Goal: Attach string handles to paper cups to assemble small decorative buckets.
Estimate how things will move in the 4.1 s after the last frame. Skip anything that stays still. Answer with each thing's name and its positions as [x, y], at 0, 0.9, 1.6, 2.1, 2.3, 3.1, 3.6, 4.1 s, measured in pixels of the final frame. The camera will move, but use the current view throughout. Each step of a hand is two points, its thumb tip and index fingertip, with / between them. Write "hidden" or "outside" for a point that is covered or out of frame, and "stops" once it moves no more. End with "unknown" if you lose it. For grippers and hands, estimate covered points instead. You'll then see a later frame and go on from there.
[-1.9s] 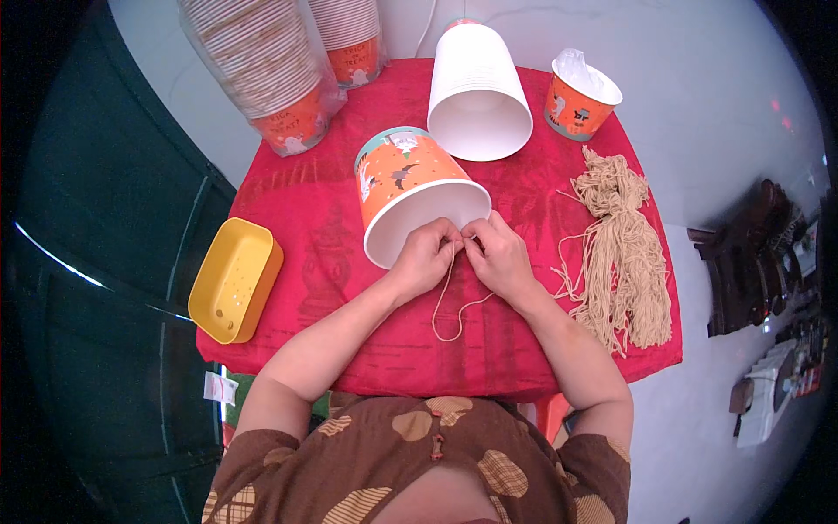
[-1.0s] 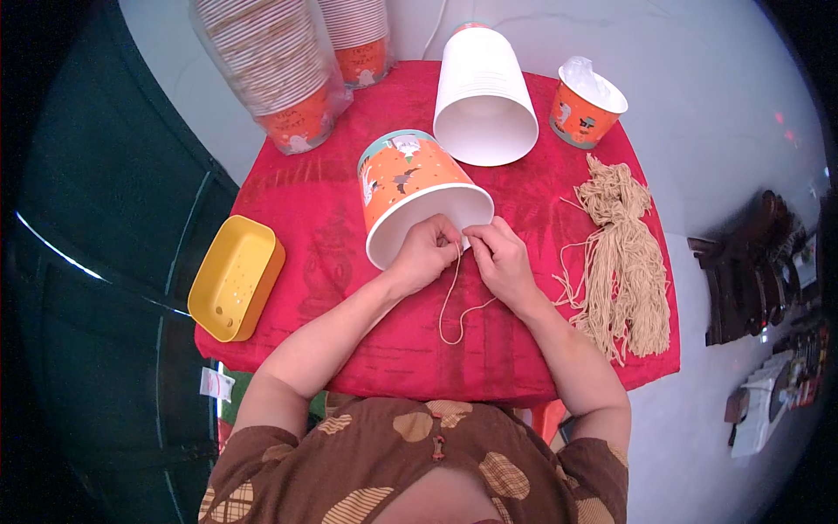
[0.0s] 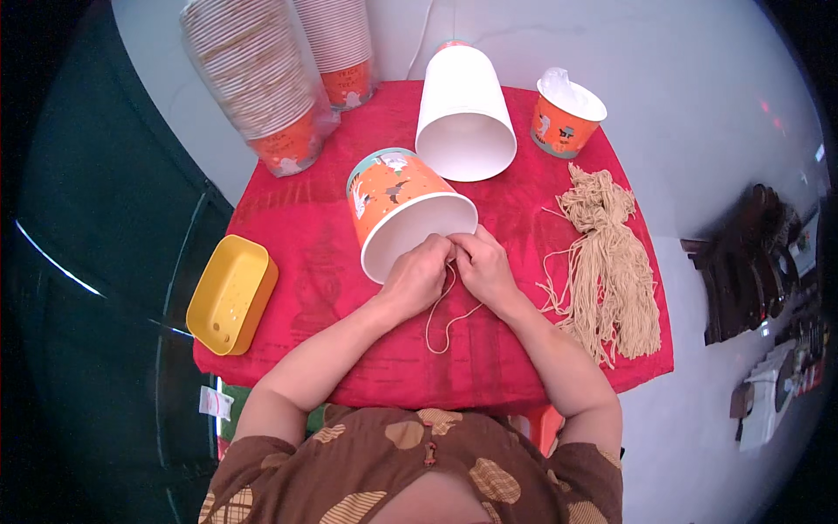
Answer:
left hand: [440, 263]/[447, 254] [436, 262]/[434, 254] [440, 260]/[434, 254] [432, 249]/[427, 248] [432, 246]/[424, 247] [447, 248]/[442, 259] [440, 259]/[440, 257] [444, 260]/[442, 258]
right hand: [459, 248]/[451, 240] [459, 246]/[452, 239] [455, 257]/[451, 249] [455, 267]/[458, 263] [456, 273]/[457, 269] [463, 269]/[457, 265] [458, 267]/[457, 262] [462, 257]/[463, 256]

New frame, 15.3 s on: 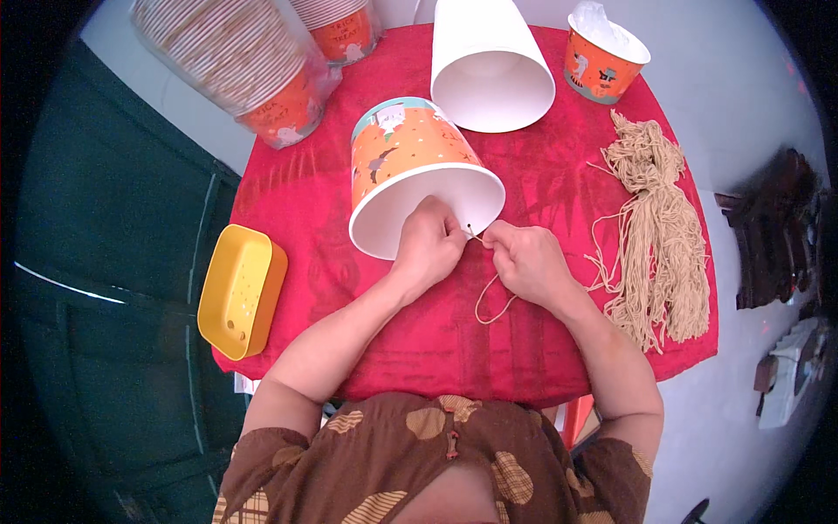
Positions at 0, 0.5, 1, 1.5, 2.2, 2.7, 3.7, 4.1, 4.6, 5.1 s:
orange Halloween paper bucket: [420, 177] [426, 173] [481, 148] [483, 161] [376, 118] [392, 122] [409, 133] [433, 135] [425, 132] [403, 135]
beige string handle: [479, 316] [483, 311] [515, 273] [511, 285] [458, 198] [462, 233] [471, 251] [471, 253] [470, 253] [466, 237]
left hand: [453, 227]/[449, 230] [457, 224]/[451, 226] [494, 272]/[476, 275] [468, 232]/[425, 245] [411, 180]/[435, 203] [421, 192]/[456, 217] [428, 201]/[458, 222] [441, 211]/[466, 234] [438, 208]/[464, 231] [431, 197]/[445, 233]
right hand: [500, 245]/[494, 241] [485, 218]/[490, 222] [563, 176]/[560, 166] [553, 197]/[553, 166] [502, 224]/[505, 220] [545, 190]/[543, 184] [549, 193]/[554, 199] [518, 204]/[536, 202] [523, 198]/[530, 197] [520, 197]/[519, 202]

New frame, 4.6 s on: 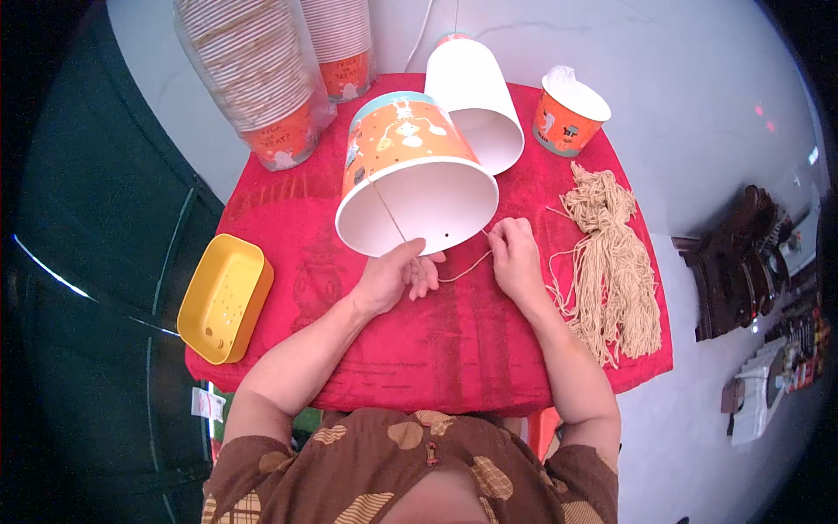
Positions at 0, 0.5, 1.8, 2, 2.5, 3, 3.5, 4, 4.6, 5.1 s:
orange Halloween paper bucket: [412, 172] [395, 171] [418, 191] [419, 192] [420, 192] [425, 195] [408, 186] [439, 186] [408, 207] [393, 226]
beige string handle: [443, 280] [441, 264] [430, 291] [429, 291] [428, 291] [413, 280] [390, 249] [422, 267] [423, 292] [425, 286]
left hand: [418, 238]/[438, 260] [413, 227]/[423, 260] [404, 240]/[413, 310] [405, 241]/[413, 309] [404, 242]/[420, 305] [414, 243]/[459, 276] [419, 238]/[449, 274] [453, 284]/[454, 299] [429, 262]/[433, 245] [427, 269]/[428, 256]
right hand: [491, 235]/[497, 235] [489, 232]/[488, 237] [464, 275]/[475, 272] [462, 277]/[473, 274] [462, 275]/[473, 273] [461, 275]/[470, 272] [468, 257]/[462, 263] [475, 246]/[474, 256] [452, 259]/[449, 264] [446, 268]/[445, 270]

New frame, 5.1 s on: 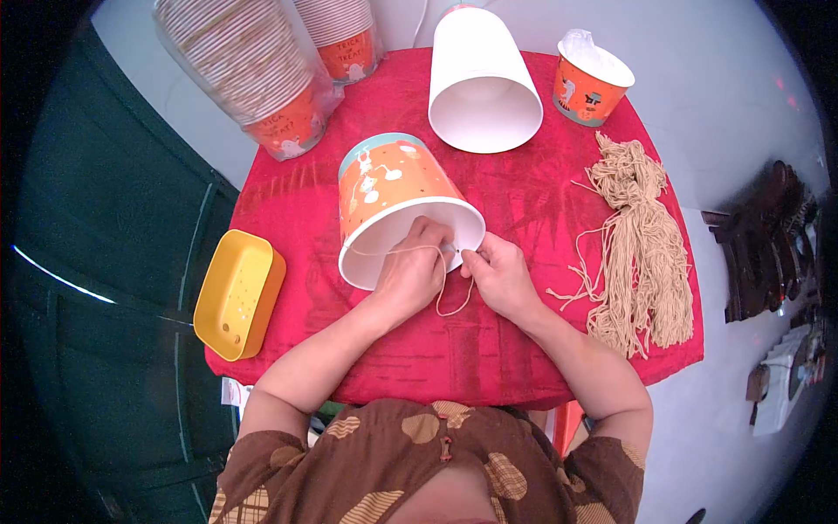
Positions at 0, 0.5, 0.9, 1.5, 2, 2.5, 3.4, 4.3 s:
orange Halloween paper bucket: [406, 208] [405, 209] [411, 206] [420, 203] [425, 202] [421, 202] [422, 201] [413, 204]
beige string handle: [443, 271] [448, 273] [456, 271] [453, 264] [449, 278] [466, 287] [467, 284] [470, 278]
left hand: [445, 252]/[444, 239] [449, 255]/[443, 251] [449, 257]/[443, 256] [459, 256]/[455, 261] [463, 273]/[459, 265] [463, 263]/[460, 261] [464, 262]/[459, 260] [456, 259]/[453, 258]
right hand: [465, 251]/[464, 253] [467, 254]/[473, 261] [476, 245]/[488, 256] [477, 251]/[485, 261] [470, 275]/[473, 283] [481, 253]/[479, 247] [475, 257]/[478, 253] [477, 251]/[475, 246]

